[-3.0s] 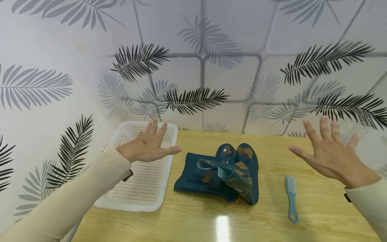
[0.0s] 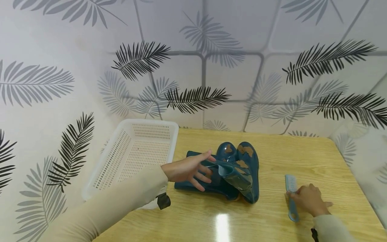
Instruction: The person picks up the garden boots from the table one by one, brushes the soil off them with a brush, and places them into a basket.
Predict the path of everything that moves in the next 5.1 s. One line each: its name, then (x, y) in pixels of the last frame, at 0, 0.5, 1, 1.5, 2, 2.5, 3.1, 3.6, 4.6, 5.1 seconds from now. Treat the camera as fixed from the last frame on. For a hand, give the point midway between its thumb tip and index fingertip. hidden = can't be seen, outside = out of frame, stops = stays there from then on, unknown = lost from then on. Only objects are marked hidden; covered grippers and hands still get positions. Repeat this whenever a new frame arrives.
light blue scrub brush: (292, 195) (289, 192) (284, 190) (285, 182) (282, 175) (273, 168) (264, 165) (257, 164) (255, 171) (256, 172)
left hand: (213, 154) (215, 155) (215, 154) (215, 152) (218, 158) (216, 162) (215, 163) (216, 162) (214, 166) (213, 166)
right hand: (284, 189) (281, 191) (280, 189) (281, 181) (278, 174) (272, 169) (264, 165) (257, 164) (256, 172) (257, 172)

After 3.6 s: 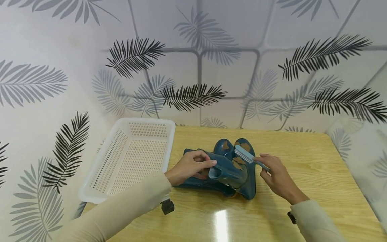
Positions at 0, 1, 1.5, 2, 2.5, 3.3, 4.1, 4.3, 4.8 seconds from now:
light blue scrub brush: (253, 161) (252, 168) (252, 169) (248, 167) (248, 167) (247, 168) (258, 172) (254, 167) (258, 166)
right hand: (254, 160) (252, 168) (253, 169) (251, 167) (251, 167) (250, 168) (260, 171) stops

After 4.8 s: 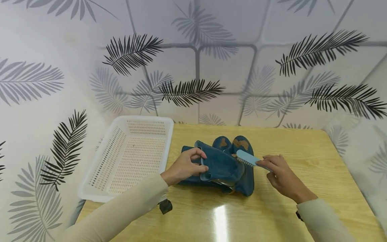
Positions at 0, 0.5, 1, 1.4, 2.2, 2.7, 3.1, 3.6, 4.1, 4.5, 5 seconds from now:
light blue scrub brush: (256, 162) (265, 165) (251, 160) (260, 156) (254, 155) (253, 159) (248, 158) (249, 155) (255, 155) (255, 162) (253, 162)
right hand: (257, 165) (265, 166) (252, 160) (259, 158) (253, 157) (253, 159) (249, 158) (250, 156) (254, 158) (256, 162) (253, 162)

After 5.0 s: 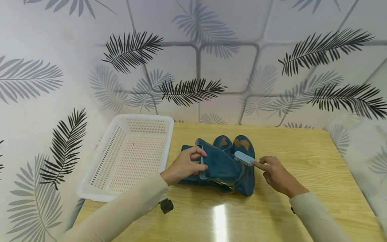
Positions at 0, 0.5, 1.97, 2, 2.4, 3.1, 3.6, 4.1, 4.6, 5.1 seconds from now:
dark teal rubber garden boot: (229, 166) (229, 166) (229, 166) (229, 166) (229, 166) (230, 164) (235, 161) (239, 159) (235, 153) (221, 153)
light blue scrub brush: (253, 162) (252, 156) (263, 164) (265, 163) (260, 161) (264, 163) (267, 162) (270, 159) (269, 157) (266, 155)
left hand: (207, 159) (207, 159) (207, 158) (207, 158) (206, 157) (212, 151) (224, 145) (231, 139) (226, 125) (211, 123)
right hand: (254, 162) (254, 158) (262, 163) (263, 163) (260, 161) (265, 164) (267, 164) (270, 162) (270, 159) (267, 158)

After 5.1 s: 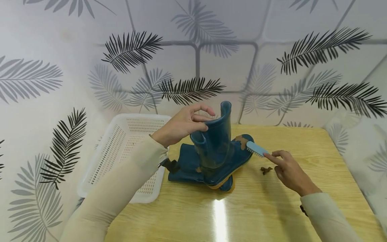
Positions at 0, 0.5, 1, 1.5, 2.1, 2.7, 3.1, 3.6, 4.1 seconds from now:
light blue scrub brush: (265, 153) (263, 151) (265, 152) (259, 150) (267, 153) (262, 158) (263, 154) (273, 151) (271, 154)
left hand: (210, 122) (205, 124) (201, 125) (200, 126) (198, 125) stops
right hand: (266, 156) (263, 154) (264, 155) (257, 151) (263, 152) (259, 158) (259, 154) (267, 153) (267, 152)

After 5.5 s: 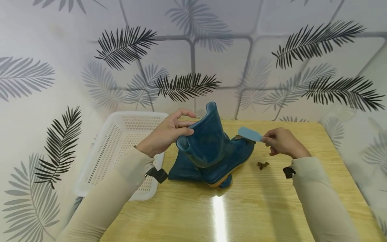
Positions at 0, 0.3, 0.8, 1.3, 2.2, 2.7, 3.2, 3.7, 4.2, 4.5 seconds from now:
dark teal rubber garden boot: (213, 149) (211, 147) (207, 130) (205, 137) (204, 145) stops
light blue scrub brush: (261, 138) (257, 141) (262, 139) (253, 143) (258, 144) (253, 143) (262, 137) (264, 135) (269, 136) (261, 141)
left hand: (195, 122) (193, 118) (194, 103) (189, 118) (181, 132) (180, 133) (179, 132) (178, 130) stops
right hand: (257, 139) (255, 139) (257, 140) (250, 144) (255, 145) (253, 141) (258, 137) (258, 136) (262, 136) (258, 139)

